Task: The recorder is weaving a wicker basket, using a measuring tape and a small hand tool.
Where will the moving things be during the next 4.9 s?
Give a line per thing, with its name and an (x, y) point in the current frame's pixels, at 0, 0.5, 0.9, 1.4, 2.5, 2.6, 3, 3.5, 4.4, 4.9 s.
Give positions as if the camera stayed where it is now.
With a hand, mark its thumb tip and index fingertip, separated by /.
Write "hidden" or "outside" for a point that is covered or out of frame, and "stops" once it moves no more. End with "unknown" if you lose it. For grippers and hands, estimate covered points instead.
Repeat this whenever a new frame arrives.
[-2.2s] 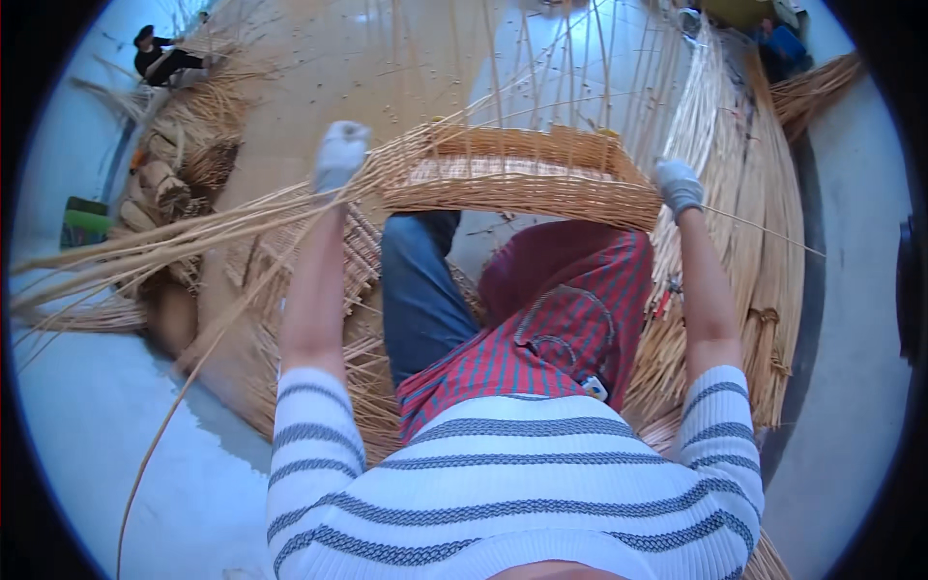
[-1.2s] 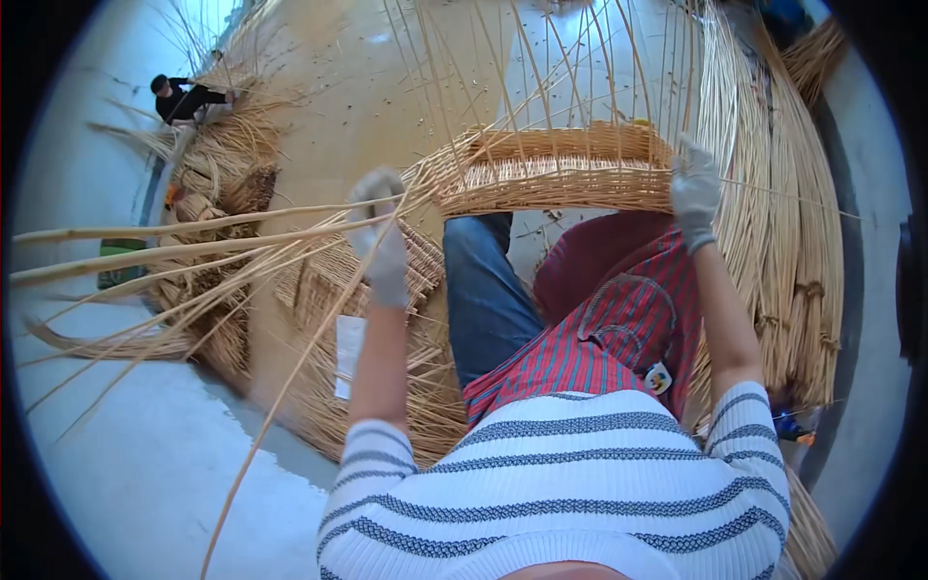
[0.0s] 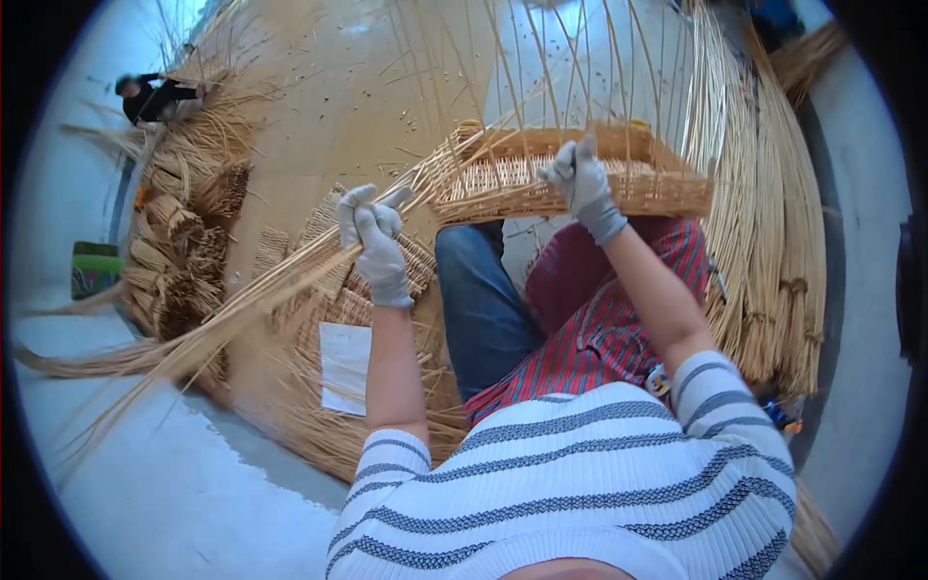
left hand: (359, 206)/(371, 193) (451, 200)/(431, 193) (448, 189)/(446, 201) (442, 182)/(444, 181) (515, 170)/(509, 183) (511, 162)/(508, 186) (514, 154)/(485, 152) (568, 167)/(556, 170) (621, 160)/(611, 177) (627, 137)/(598, 121)
right hand: (579, 143)/(557, 161) (559, 160)/(556, 155) (444, 91)/(440, 77) (449, 180)/(479, 141) (546, 138)/(539, 126) (516, 101)/(505, 73) (597, 151)/(593, 137) (592, 127)/(594, 100) (658, 118)/(661, 94) (704, 177)/(711, 169)

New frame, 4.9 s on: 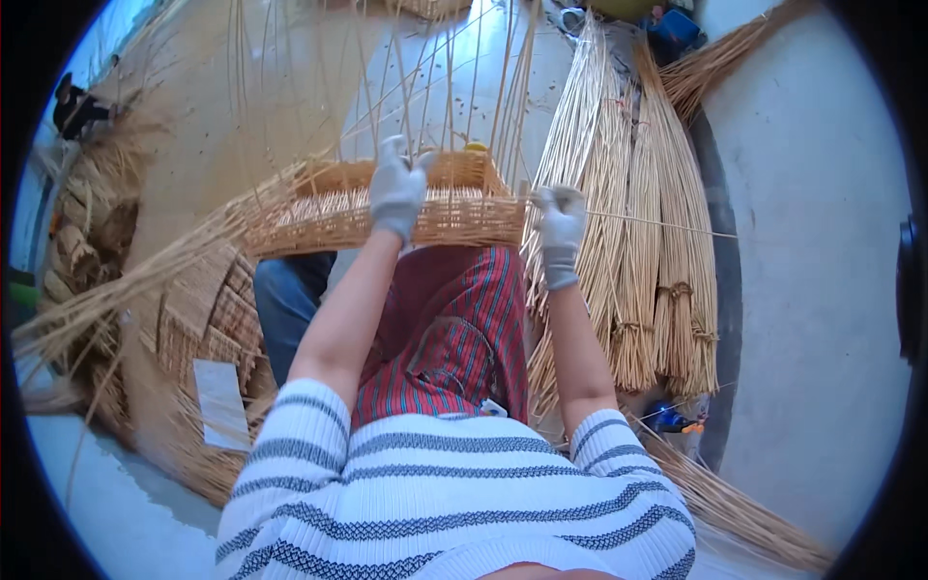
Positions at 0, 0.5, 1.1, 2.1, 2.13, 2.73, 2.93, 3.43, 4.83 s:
left hand: (438, 161)/(412, 148) (472, 213)/(485, 195) (249, 233)/(250, 253) (273, 272)/(256, 242) (275, 267)/(258, 238) (278, 270)/(263, 239) (275, 269)/(262, 243) (305, 224)/(295, 209) (318, 205)/(303, 190)
right hand: (532, 193)/(542, 183) (533, 191)/(538, 192) (310, 255)/(306, 239) (274, 189)/(303, 158) (274, 181)/(296, 151) (269, 132)/(259, 139) (345, 173)/(325, 193) (362, 191)/(364, 188) (431, 181)/(435, 175)

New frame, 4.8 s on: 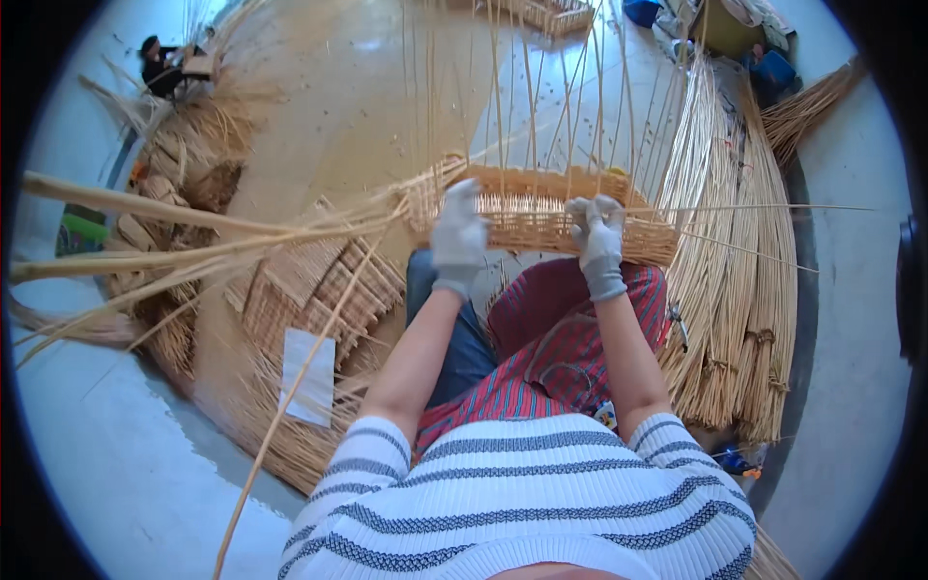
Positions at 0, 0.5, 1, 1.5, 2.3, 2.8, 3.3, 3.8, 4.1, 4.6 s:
left hand: (483, 201)/(469, 184) (524, 196)/(515, 214) (537, 189)/(500, 179) (580, 200)/(570, 219) (610, 212)/(605, 209) (619, 217)/(606, 201) (384, 241)/(390, 229) (419, 197)/(397, 199) (415, 196)/(402, 203) (379, 228)/(376, 223)
right hand: (592, 201)/(595, 195) (549, 131)/(567, 91) (617, 203)/(617, 192) (594, 148)/(596, 106) (663, 222)/(666, 212) (676, 224)/(670, 223) (663, 192)/(669, 190) (666, 186)/(671, 194) (672, 187)/(675, 188) (596, 235)/(599, 218)

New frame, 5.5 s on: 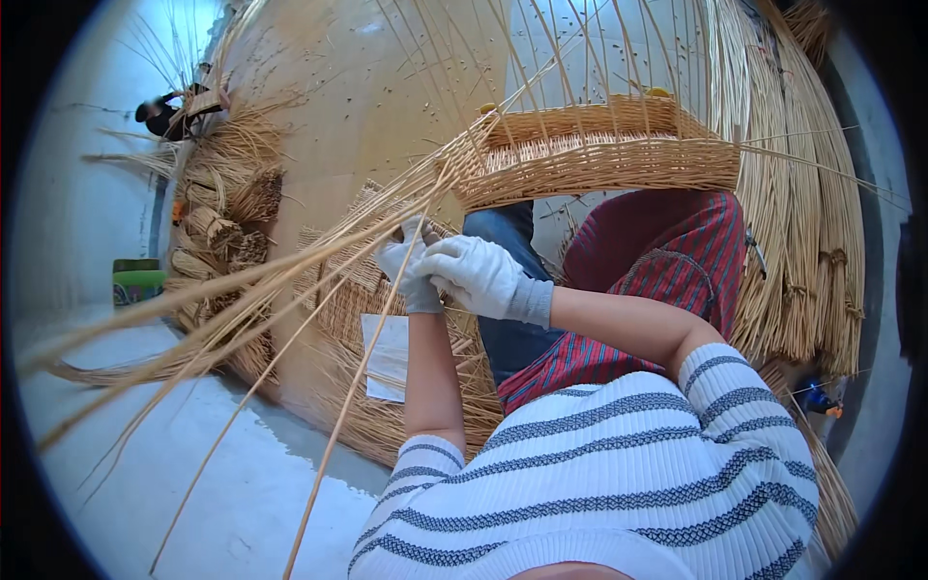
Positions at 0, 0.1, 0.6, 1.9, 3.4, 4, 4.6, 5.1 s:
left hand: (410, 212)/(412, 218) (409, 213)/(416, 220) (427, 241)/(422, 217) (479, 179)/(477, 178) (475, 169)/(474, 170) (519, 163)/(514, 157) (539, 147)/(526, 148) (568, 130)/(558, 131)
right hand: (437, 285)/(419, 272) (431, 291)/(412, 278) (418, 349)/(406, 325) (564, 128)/(561, 126) (490, 86)/(477, 80) (605, 135)/(613, 129) (639, 132)/(635, 120) (650, 131)/(643, 129)

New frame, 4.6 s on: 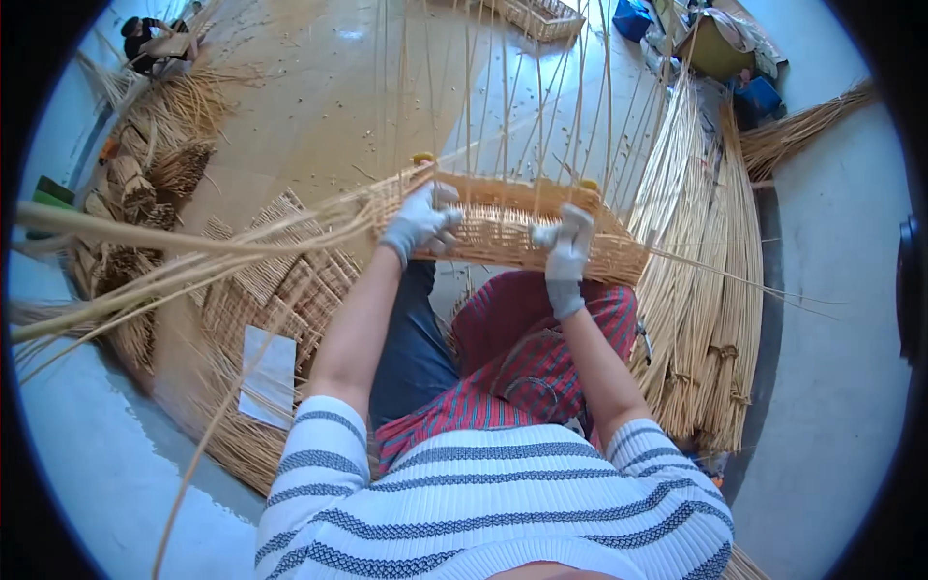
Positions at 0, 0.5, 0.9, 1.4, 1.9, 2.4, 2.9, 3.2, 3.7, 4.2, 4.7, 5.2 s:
left hand: (464, 207)/(451, 204) (497, 200)/(487, 197) (503, 212)/(491, 220) (566, 218)/(554, 233) (564, 214)/(555, 224) (588, 213)/(585, 197) (612, 232)/(604, 219) (624, 273)/(629, 230) (597, 199)/(595, 186) (418, 233)/(420, 224) (349, 229)/(357, 227) (355, 241)/(335, 203)
right hand: (564, 217)/(564, 206) (574, 218)/(568, 215) (581, 179)/(584, 162) (598, 202)/(595, 186) (595, 149)/(609, 115) (665, 252)/(658, 246) (690, 220)/(687, 214) (683, 240)/(683, 221) (619, 235)/(634, 234) (636, 218)/(647, 218) (389, 297)/(368, 279) (391, 227)/(381, 208)

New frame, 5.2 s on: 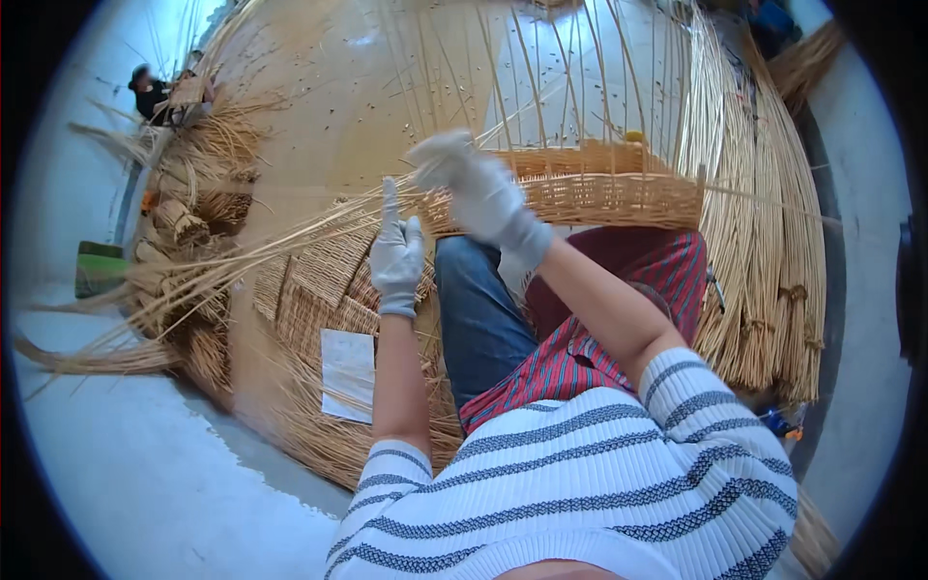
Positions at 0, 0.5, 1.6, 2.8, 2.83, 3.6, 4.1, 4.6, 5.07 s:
partly woven rectangular wicker basket: (563, 188) (564, 190) (549, 194) (556, 193) (552, 194) (555, 193) (563, 190) (541, 191) (545, 191)
left hand: (410, 227)/(384, 194) (464, 182)/(457, 186) (530, 234)/(530, 171) (640, 227)/(642, 167) (636, 226)/(639, 168) (584, 211)/(572, 173) (389, 249)/(388, 247) (356, 195)/(370, 186) (418, 201)/(429, 199)
right hand: (441, 205)/(427, 188) (467, 103)/(456, 78) (546, 99)/(539, 76) (676, 127)/(678, 103) (689, 141)/(689, 120) (680, 206)/(700, 172) (426, 307)/(402, 289) (520, 167)/(512, 191) (539, 172)/(534, 165)

